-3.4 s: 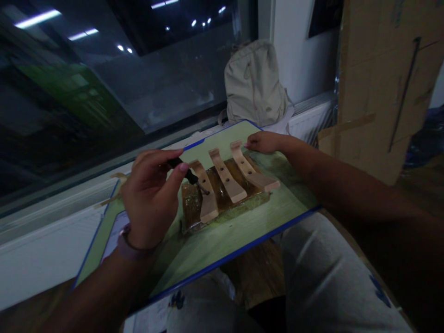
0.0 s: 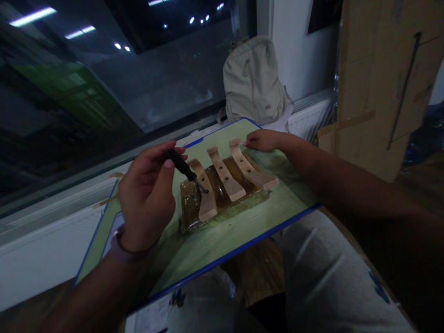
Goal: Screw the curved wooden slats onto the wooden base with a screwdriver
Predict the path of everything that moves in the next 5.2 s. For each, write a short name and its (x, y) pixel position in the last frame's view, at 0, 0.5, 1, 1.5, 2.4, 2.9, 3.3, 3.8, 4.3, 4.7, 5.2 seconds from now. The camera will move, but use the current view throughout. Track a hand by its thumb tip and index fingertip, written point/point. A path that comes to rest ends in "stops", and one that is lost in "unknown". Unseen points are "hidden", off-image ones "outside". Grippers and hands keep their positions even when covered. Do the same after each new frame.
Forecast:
left hand: (178, 159)/(174, 142) (178, 160)/(176, 145) (180, 161)/(177, 151) (181, 162)/(173, 149) (180, 162)/(173, 152) (179, 162)/(174, 144) (184, 162)/(166, 139) (181, 161)/(173, 143) (177, 161)/(172, 144) stops

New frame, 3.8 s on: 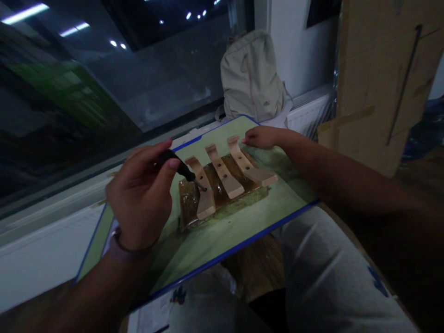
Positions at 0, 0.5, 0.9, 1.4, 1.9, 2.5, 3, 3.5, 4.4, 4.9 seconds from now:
left hand: (177, 159)/(169, 140) (174, 158)/(168, 141) (170, 158)/(170, 145) (170, 159)/(167, 143) (175, 161)/(167, 148) (175, 161)/(164, 150) (170, 158)/(167, 146) (178, 160)/(173, 143) (176, 161)/(173, 150) (173, 160)/(173, 146)

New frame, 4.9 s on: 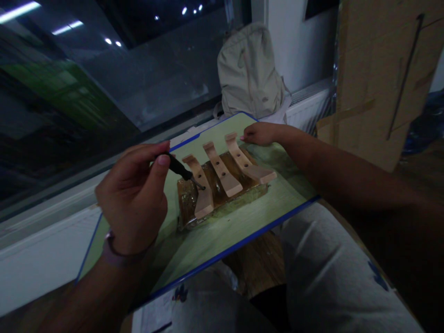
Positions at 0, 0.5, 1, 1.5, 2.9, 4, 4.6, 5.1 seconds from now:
left hand: (169, 158)/(169, 144) (168, 161)/(162, 135) (165, 159)/(166, 145) (174, 161)/(172, 142) (175, 161)/(168, 147) (176, 160)/(170, 146) (164, 158)/(163, 138) (172, 160)/(169, 145)

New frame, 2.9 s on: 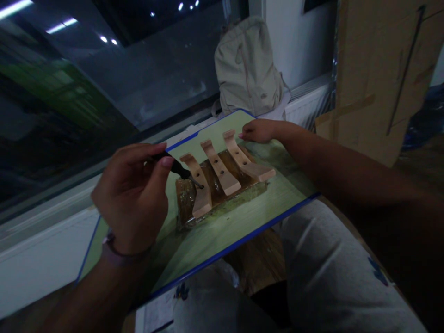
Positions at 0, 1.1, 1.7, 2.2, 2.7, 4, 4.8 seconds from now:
black-handled screwdriver: (180, 169) (180, 171) (177, 169) (179, 170) (180, 171) (181, 167) (169, 170)
left hand: (172, 160)/(164, 145) (172, 159)/(166, 144) (160, 157)/(159, 136) (168, 159)/(165, 143) (172, 160)/(163, 143) (180, 147)/(173, 143) (163, 163)/(154, 148)

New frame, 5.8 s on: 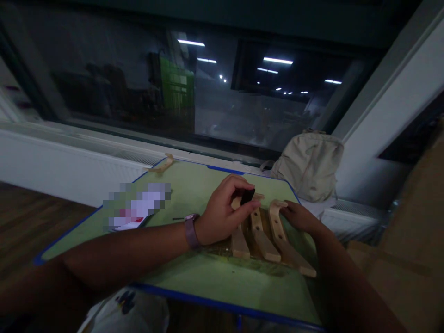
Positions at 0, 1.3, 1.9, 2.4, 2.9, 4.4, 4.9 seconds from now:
black-handled screwdriver: (246, 197) (241, 202) (245, 203) stops
left hand: (254, 203)/(253, 191) (252, 201)/(252, 194) (248, 194)/(254, 181) (249, 197)/(257, 186) (252, 205)/(255, 192) (249, 198)/(252, 186) (248, 195)/(250, 186)

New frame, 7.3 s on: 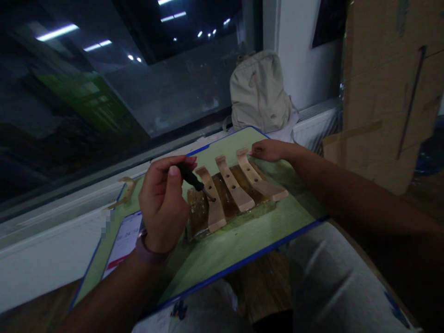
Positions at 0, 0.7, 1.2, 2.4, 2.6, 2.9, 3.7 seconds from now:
left hand: (179, 167)/(185, 156) (189, 168)/(187, 157) (188, 169)/(189, 157) (186, 173)/(184, 165) (189, 170)/(180, 155) (194, 171)/(183, 159) (191, 172)/(186, 158)

